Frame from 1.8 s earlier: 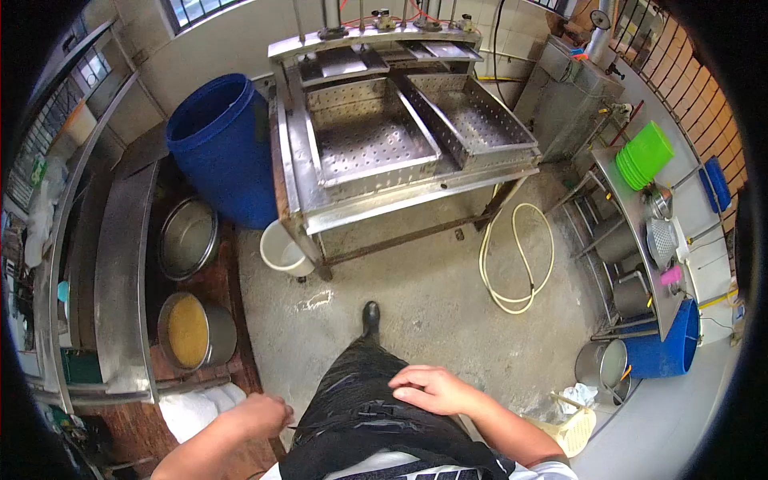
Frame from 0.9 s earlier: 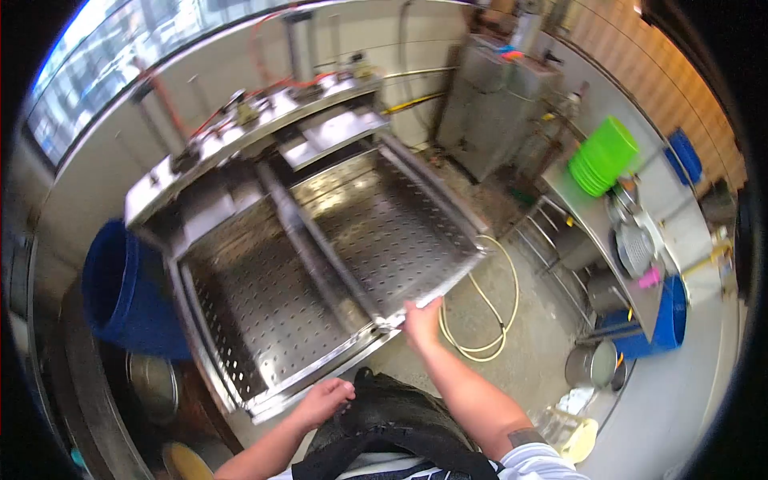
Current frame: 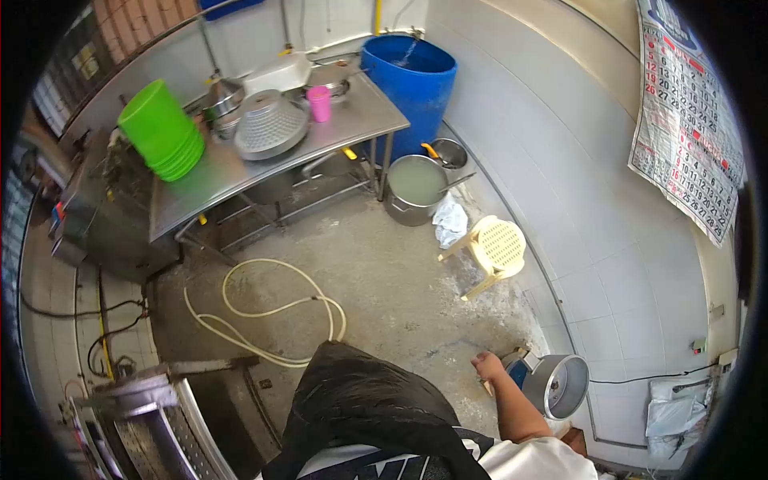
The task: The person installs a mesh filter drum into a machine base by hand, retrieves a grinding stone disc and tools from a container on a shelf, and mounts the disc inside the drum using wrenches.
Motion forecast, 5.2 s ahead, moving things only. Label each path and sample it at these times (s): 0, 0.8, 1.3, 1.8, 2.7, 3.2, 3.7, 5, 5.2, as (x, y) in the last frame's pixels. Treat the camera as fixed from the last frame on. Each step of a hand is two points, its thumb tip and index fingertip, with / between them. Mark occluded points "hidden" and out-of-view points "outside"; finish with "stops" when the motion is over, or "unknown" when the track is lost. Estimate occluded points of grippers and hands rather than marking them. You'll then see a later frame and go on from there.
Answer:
steel pot of cloudy liquid with ladle: (415, 187) (415, 187) (418, 181) (424, 175) (460, 162) stops
left hand: (288, 449)/(288, 449) (401, 117)/(391, 107) (392, 102)/(386, 100) (382, 102)/(379, 104) (393, 102)/(387, 102) (397, 91)/(385, 90) (329, 132)/(333, 139) (315, 117)/(321, 129) (268, 151)/(278, 160)
right hand: (469, 362)/(477, 358) (468, 214)/(472, 218) (447, 172)/(449, 174) (449, 183)/(448, 185) (504, 192)/(506, 195) (413, 97)/(412, 99) (425, 70)/(427, 72) (304, 81)/(295, 78) (264, 103)/(251, 93)

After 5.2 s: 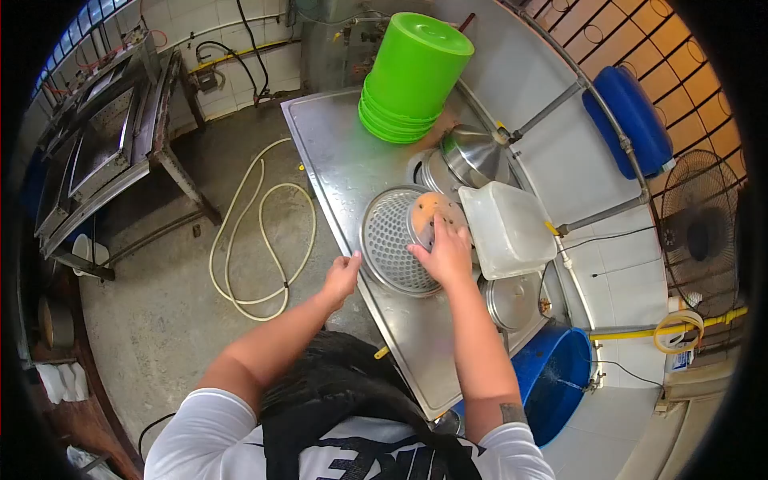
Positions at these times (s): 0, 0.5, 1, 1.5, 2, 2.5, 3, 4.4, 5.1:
conical mesh filter drum: (408, 238) (497, 204) (360, 269) (502, 247) (579, 399) (518, 382) (554, 405) (108, 406) outside
left hand: (358, 253)/(356, 265) (356, 234)/(345, 236) (298, 311)/(302, 300) (289, 317)/(287, 282) (293, 374)/(291, 377) (352, 417)/(343, 416) (266, 413)/(264, 414) (120, 452)/(121, 445) outside
right hand: (418, 240)/(440, 212) (539, 204)/(542, 188) (467, 254)/(423, 251) (530, 327)/(535, 302) (582, 422)/(595, 419) (521, 405)/(519, 405) (561, 421)/(563, 424) (92, 390)/(89, 385) (128, 463)/(127, 459)

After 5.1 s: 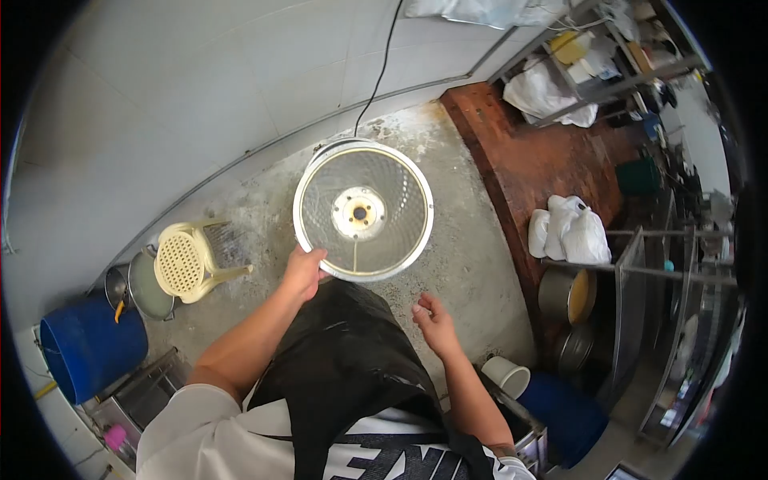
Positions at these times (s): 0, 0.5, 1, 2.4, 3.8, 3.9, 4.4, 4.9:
conical mesh filter drum: (362, 211) (403, 198) (466, 194) (377, 177) (354, 184) (353, 184) (357, 166) (365, 155)
left hand: (326, 251)/(325, 237) (347, 213)/(350, 211) (355, 194)/(349, 189) (305, 178)/(324, 183) (308, 181)/(299, 178) (308, 185)/(301, 183) (349, 142)/(347, 128) (311, 161)/(291, 160)
right hand: (415, 306)/(425, 292) (449, 219)/(449, 211) (491, 219)/(493, 214) (426, 186)/(425, 177) (396, 188)/(403, 178) (396, 189)/(403, 182) (428, 189)/(441, 164) (407, 170)/(412, 160)

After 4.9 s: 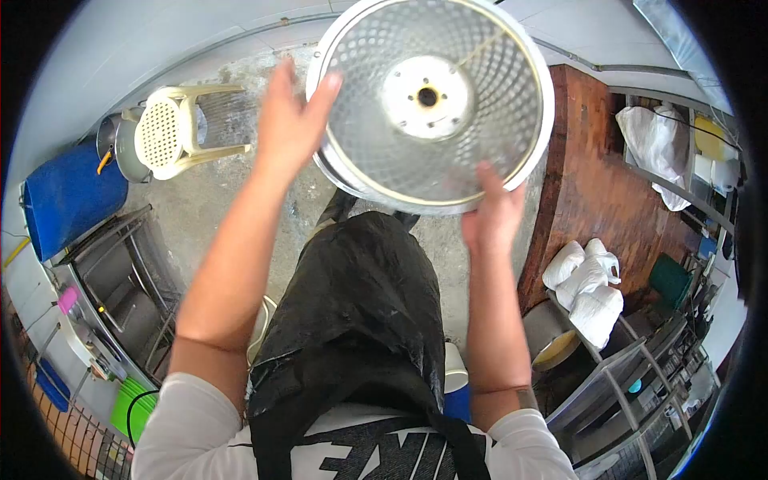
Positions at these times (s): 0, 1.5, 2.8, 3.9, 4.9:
conical mesh filter drum: (430, 101) (384, 126) (548, 187) (389, 125) (390, 124)
left hand: (325, 72)/(295, 57) (315, 131)/(305, 135) (381, 135)/(390, 118) (318, 107)/(314, 100) (321, 99)/(316, 94)
right hand: (484, 163)/(498, 145) (462, 127)/(467, 96) (558, 256)/(564, 243) (453, 145)/(459, 145) (447, 157)/(457, 150)

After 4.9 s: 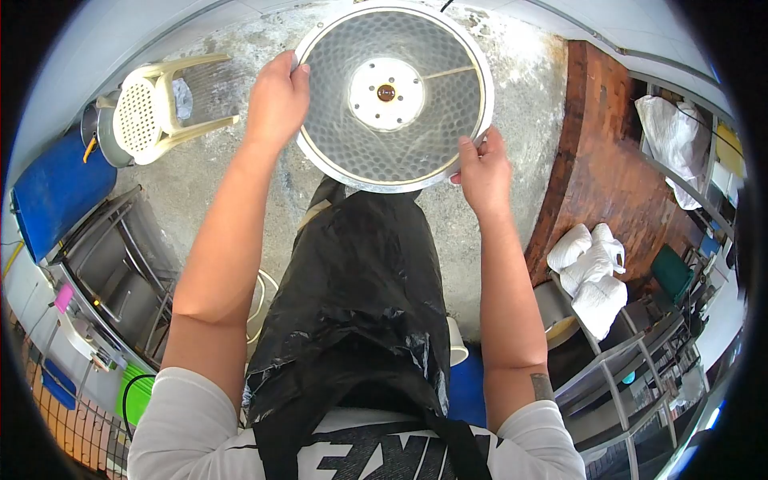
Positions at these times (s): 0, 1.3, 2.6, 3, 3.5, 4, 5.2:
conical mesh filter drum: (392, 97) (383, 96) (554, 168) (534, 180) (523, 169) (516, 166) (533, 177)
left hand: (304, 67)/(299, 61) (304, 132)/(300, 142) (375, 104)/(372, 80) (389, 103)/(387, 87) (396, 103)/(376, 95) (396, 102)/(392, 88) (397, 95)/(380, 86)
right hand: (463, 140)/(475, 131) (478, 81)/(480, 54) (582, 256)/(597, 238) (566, 262)/(582, 245) (570, 255)/(586, 233) (572, 253)/(587, 231) (578, 262)/(591, 245)

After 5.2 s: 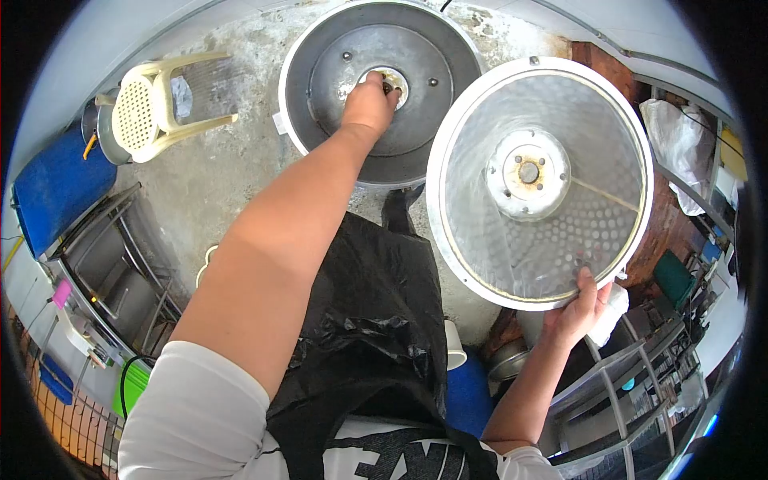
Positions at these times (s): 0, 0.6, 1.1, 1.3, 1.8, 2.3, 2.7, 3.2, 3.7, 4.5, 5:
conical mesh filter drum: (539, 182) (445, 125) (395, 106) (391, 107) (397, 120) (395, 108) (396, 112) (391, 112) (419, 131) (389, 111) (388, 105)
left hand: (398, 94)/(380, 85) (301, 83)/(314, 71) (297, 65)/(294, 53) (292, 70)/(288, 62) (299, 213)/(317, 197) (313, 143)/(309, 140) (299, 127)/(295, 123) (292, 131)/(289, 127) (535, 64)/(527, 49) (278, 62)/(280, 38) (299, 52)/(297, 44)
right hand: (583, 273)/(597, 255) (525, 196)/(539, 173) (463, 161)/(465, 157) (476, 158)/(483, 150) (480, 171)/(490, 143) (478, 150)/(483, 138) (487, 133)/(493, 110) (481, 135)/(491, 115) (503, 212)/(523, 162) (496, 116)/(503, 93) (478, 129)/(488, 112)

